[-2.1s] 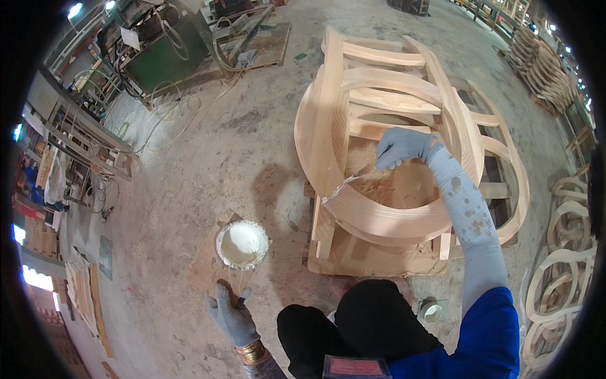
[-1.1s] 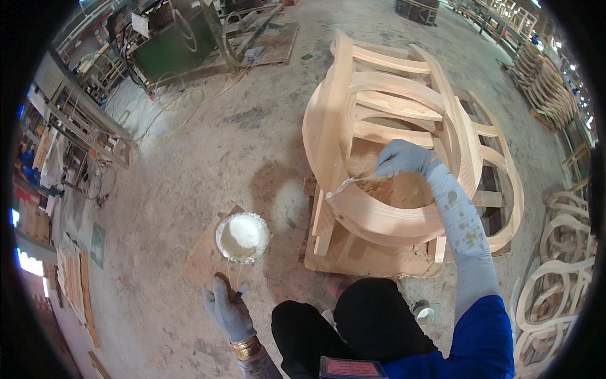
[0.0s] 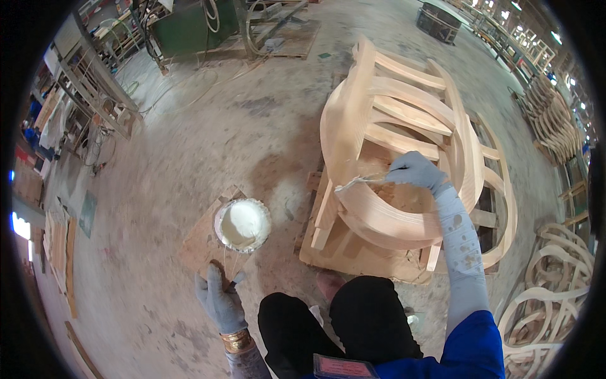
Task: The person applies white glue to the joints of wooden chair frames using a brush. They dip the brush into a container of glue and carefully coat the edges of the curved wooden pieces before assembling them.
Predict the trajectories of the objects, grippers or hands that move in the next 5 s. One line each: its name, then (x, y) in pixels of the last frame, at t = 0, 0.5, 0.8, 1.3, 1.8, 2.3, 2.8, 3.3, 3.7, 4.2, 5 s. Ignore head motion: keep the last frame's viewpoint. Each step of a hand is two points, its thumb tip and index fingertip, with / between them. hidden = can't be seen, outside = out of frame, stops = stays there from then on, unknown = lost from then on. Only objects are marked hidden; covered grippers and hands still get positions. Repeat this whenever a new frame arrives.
white glue cup on a wooden board: (241, 226) (237, 232) (236, 234) (236, 233) (234, 233) (234, 233) (230, 235) (229, 236) (228, 235) (232, 235) (259, 230)
thin glue brush: (369, 178) (372, 179) (362, 180) (362, 178) (370, 176) (377, 172) (380, 172) (381, 172) (382, 170) (395, 163) (368, 159)
left hand: (211, 269)/(211, 263) (209, 275)/(207, 265) (207, 276)/(207, 266) (205, 275)/(206, 267) (205, 276)/(202, 266) (205, 278)/(202, 268) (204, 281)/(201, 270) (203, 281)/(201, 270) (202, 280)/(201, 268) (209, 279)/(206, 268) (231, 267)/(232, 257)
right hand: (390, 178)/(392, 178) (392, 179)/(394, 180) (378, 182)/(381, 180) (379, 179)/(381, 178) (389, 177)/(391, 180) (396, 175)/(397, 179) (400, 175)/(400, 176) (395, 175)/(395, 177) (397, 173)/(398, 177) (411, 166)/(414, 169) (392, 161)/(391, 154)

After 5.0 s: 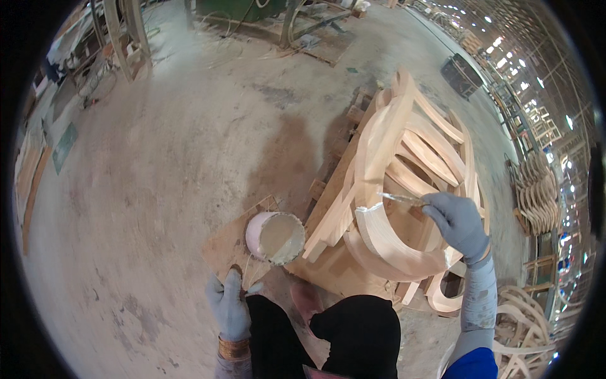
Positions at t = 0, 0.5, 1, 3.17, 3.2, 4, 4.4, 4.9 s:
white glue cup on a wooden board: (273, 239) (316, 247) (324, 269) (456, 137) (456, 137) (444, 124) (463, 133) (460, 134)
thin glue brush: (407, 200) (365, 263) (361, 302) (475, 155) (475, 154) (456, 126) (477, 139) (475, 146)
left hand: (233, 273)/(234, 260) (266, 280)/(268, 269) (268, 297)/(268, 284) (440, 110)/(433, 117) (439, 109)/(433, 116) (426, 92)/(422, 100) (445, 96)/(442, 107) (441, 97)/(440, 106)
right hand: (429, 209)/(428, 202) (399, 278)/(388, 261) (379, 312)/(371, 302) (487, 167)/(477, 168) (487, 164)/(477, 166) (459, 128)/(463, 135) (484, 149)/(486, 150) (482, 149)/(477, 155)

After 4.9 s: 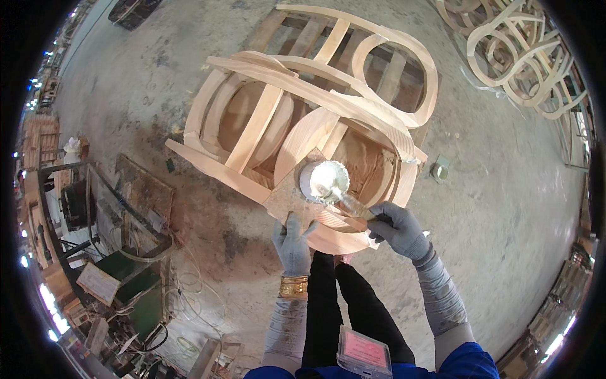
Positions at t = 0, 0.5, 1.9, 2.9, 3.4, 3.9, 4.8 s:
white glue cup on a wooden board: (323, 184) (317, 148) (248, 150) (218, 168) (204, 186) (230, 203) (306, 220)
thin glue brush: (355, 205) (350, 152) (353, 124) (337, 188) (300, 202) (399, 211) (417, 238)
left hand: (293, 218)/(295, 207) (298, 178)/(297, 174) (231, 183)/(229, 180) (211, 205)/(210, 201) (201, 221)/(202, 217) (224, 238)/(221, 233) (281, 246)/(282, 238)
right hand: (373, 229)/(369, 217) (363, 167)/(361, 158) (364, 133)/(365, 131) (352, 199)/(350, 197) (314, 209)/(313, 208) (402, 225)/(399, 221) (408, 250)/(402, 245)

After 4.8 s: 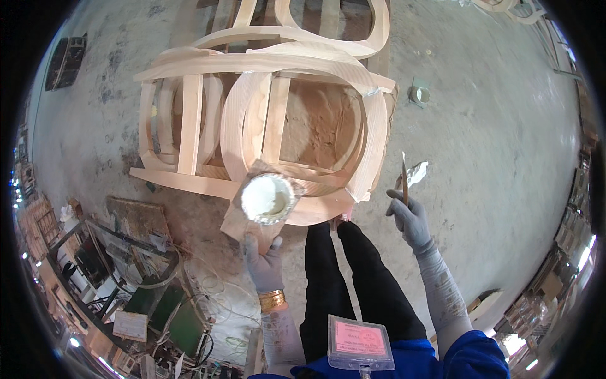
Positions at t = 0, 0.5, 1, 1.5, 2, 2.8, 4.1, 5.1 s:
white glue cup on a wooden board: (267, 200) (315, 194) (336, 181) (324, 166) (431, 147) (467, 173) (522, 285) (583, 187)
thin glue brush: (405, 183) (370, 163) (383, 179) (372, 179) (467, 177) (482, 211) (518, 308) (584, 207)
left hand: (249, 238)/(250, 227) (278, 221)/(286, 211) (307, 221)/(310, 206) (330, 229)/(329, 220) (168, 191)/(179, 188) (159, 179)/(171, 173) unknown
right hand: (396, 201)/(389, 194) (365, 176)/(346, 178) (365, 197)/(355, 190) (347, 196)/(344, 203) (439, 185)/(430, 181) (459, 212)/(457, 201) (513, 302)/(513, 296) (581, 199)/(581, 199)

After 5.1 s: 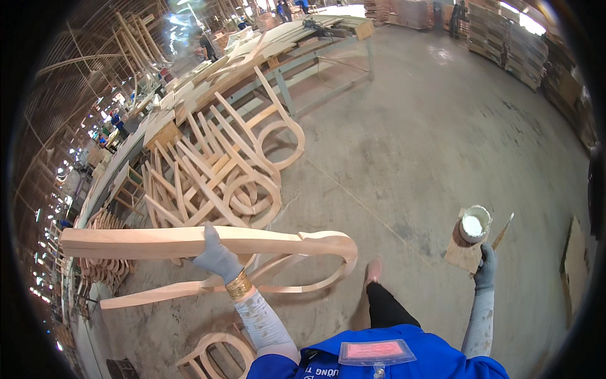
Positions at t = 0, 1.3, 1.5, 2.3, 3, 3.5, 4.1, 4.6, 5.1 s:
white glue cup on a wooden board: (472, 227) (343, 104) (347, 107) (339, 113) (339, 118) (331, 135) (325, 225) (318, 238) (323, 241)
thin glue brush: (500, 236) (352, 94) (354, 97) (344, 102) (345, 107) (336, 122) (322, 176) (311, 193) (309, 194)
wooden chair frame with round back: (244, 264) (279, 148) (273, 154) (275, 165) (280, 159) (273, 167) stops
left hand: (206, 222)/(194, 226) (275, 119)/(267, 123) (272, 119)/(264, 122) (263, 126)/(255, 132) (257, 125)/(251, 131) (329, 138)/(331, 140) (336, 223)/(335, 226) (332, 240)/(329, 241) (339, 241)/(335, 242)
right hand: (484, 244)/(482, 248) (351, 102)/(351, 104) (354, 105)/(352, 108) (344, 109)/(344, 112) (344, 113)/(344, 116) (337, 129)/(337, 132) (324, 169)/(323, 170) (311, 186)/(310, 186) (308, 189)/(308, 188)

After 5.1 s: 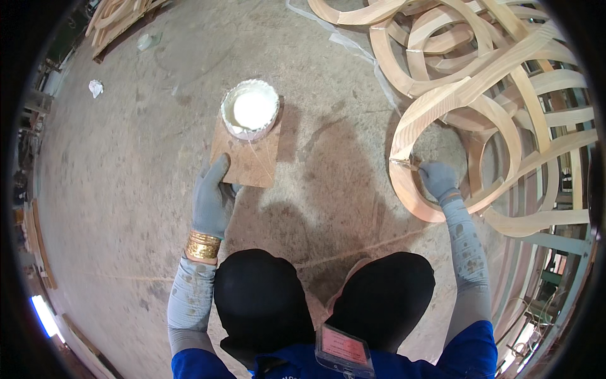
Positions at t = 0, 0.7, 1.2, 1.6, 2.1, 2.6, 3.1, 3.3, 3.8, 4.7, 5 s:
thin glue brush: (409, 165) (413, 162) (408, 162) (406, 161) (407, 162) (409, 161) (408, 161) (414, 164) (419, 164) (418, 162) (424, 164)
right hand: (422, 169)/(424, 171) (424, 164)/(426, 163) (424, 169)/(414, 160) (423, 168)/(415, 158) (423, 172)/(418, 164) (423, 171)/(416, 163) (420, 169)/(413, 160) (433, 176)/(427, 166) (438, 173)/(431, 165) (432, 163)/(430, 162) (437, 167)/(435, 166)

